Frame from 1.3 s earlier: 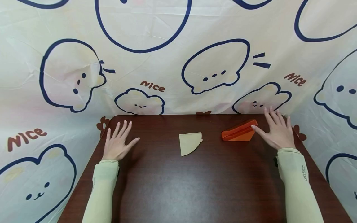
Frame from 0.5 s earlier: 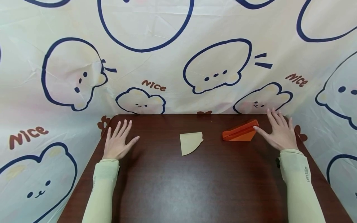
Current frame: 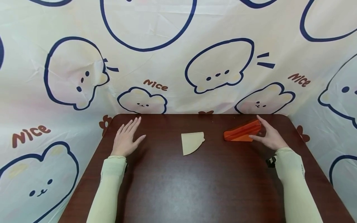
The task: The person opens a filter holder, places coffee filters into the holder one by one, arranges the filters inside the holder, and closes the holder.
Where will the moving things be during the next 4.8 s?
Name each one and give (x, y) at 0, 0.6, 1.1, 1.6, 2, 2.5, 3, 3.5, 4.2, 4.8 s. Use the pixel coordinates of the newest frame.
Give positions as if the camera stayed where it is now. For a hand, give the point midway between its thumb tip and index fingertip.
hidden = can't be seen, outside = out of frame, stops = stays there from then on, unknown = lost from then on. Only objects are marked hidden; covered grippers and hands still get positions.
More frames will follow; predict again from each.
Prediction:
orange filter holder with hinged lid: (243, 132) (232, 133) (225, 133) (227, 134) (226, 134) (226, 134) (223, 134) stops
left hand: (140, 127) (175, 123) (206, 123) (230, 126) (228, 127) (227, 126) (221, 124) (212, 121) (201, 120) (189, 126)
right hand: (250, 125) (236, 130) (229, 130) stops

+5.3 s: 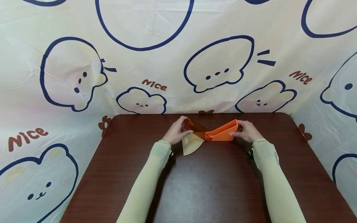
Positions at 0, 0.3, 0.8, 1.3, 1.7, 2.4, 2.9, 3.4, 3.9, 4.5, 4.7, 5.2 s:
beige paper coffee filter: (192, 142) (192, 142) (192, 142) (192, 143) (191, 143) (191, 143) (191, 143) (191, 143) (190, 137) (185, 121) (182, 116) (181, 110)
left hand: (188, 127) (187, 127) (183, 134) (183, 137) (181, 137) (179, 136) (179, 136) (178, 136) (178, 133) (172, 122) (170, 118) (167, 113)

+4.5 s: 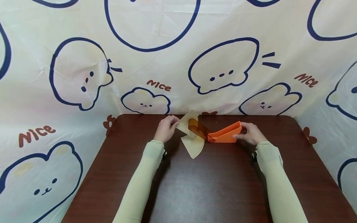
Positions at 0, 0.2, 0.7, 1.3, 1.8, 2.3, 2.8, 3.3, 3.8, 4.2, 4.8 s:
beige paper coffee filter: (189, 122) (186, 117) (185, 111) (186, 107) (192, 106) (201, 109) (205, 111) (208, 114) (208, 113) (208, 112) (209, 114)
left hand: (175, 122) (173, 119) (171, 113) (170, 109) (177, 109) (185, 112) (189, 112) (194, 109) (193, 109) (193, 110) (193, 107)
right hand: (230, 132) (229, 132) (229, 131) (235, 123) (222, 113) (208, 110) (211, 110) (213, 114) (215, 117) (218, 119) (220, 118)

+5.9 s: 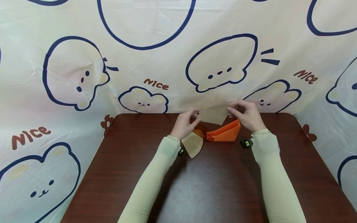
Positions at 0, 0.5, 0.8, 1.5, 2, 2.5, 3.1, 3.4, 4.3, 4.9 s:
beige paper coffee filter: (215, 115) (220, 117) (224, 120) (226, 123) (225, 124) (225, 126) (225, 126) (225, 127) (222, 128) (222, 128)
left hand: (198, 116) (208, 117) (212, 120) (213, 125) (212, 127) (212, 128) (212, 127) (213, 127) (197, 118) (189, 118)
right hand: (224, 108) (226, 111) (230, 113) (231, 117) (230, 120) (229, 121) stops

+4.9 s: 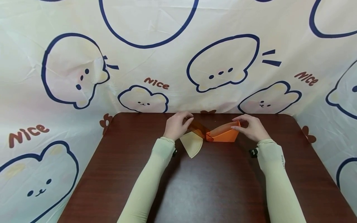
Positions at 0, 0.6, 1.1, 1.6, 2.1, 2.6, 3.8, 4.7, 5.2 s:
beige paper coffee filter: (192, 144) (192, 144) (193, 144) (194, 144) (194, 144) (193, 142) (179, 115) (194, 110) (202, 112)
left hand: (190, 118) (184, 117) (183, 136) (185, 138) (186, 138) (185, 137) (171, 111) (183, 106) (191, 109)
right hand: (229, 124) (230, 124) (229, 124) (230, 124) (230, 124) (230, 124) (230, 124) (225, 110) (206, 117)

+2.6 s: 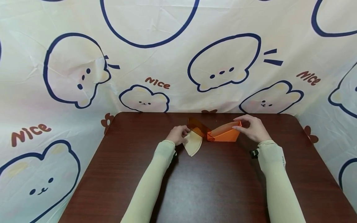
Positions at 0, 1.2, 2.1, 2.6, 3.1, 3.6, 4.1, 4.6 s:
beige paper coffee filter: (193, 142) (178, 115) (192, 110) (200, 113) (203, 113) (204, 120) stops
left hand: (185, 137) (172, 111) (184, 105) (192, 108) (194, 111) (195, 109) (192, 106) (192, 107)
right hand: (231, 124) (231, 124) (225, 109) (207, 117) (208, 117) (209, 119) (211, 122) (215, 119)

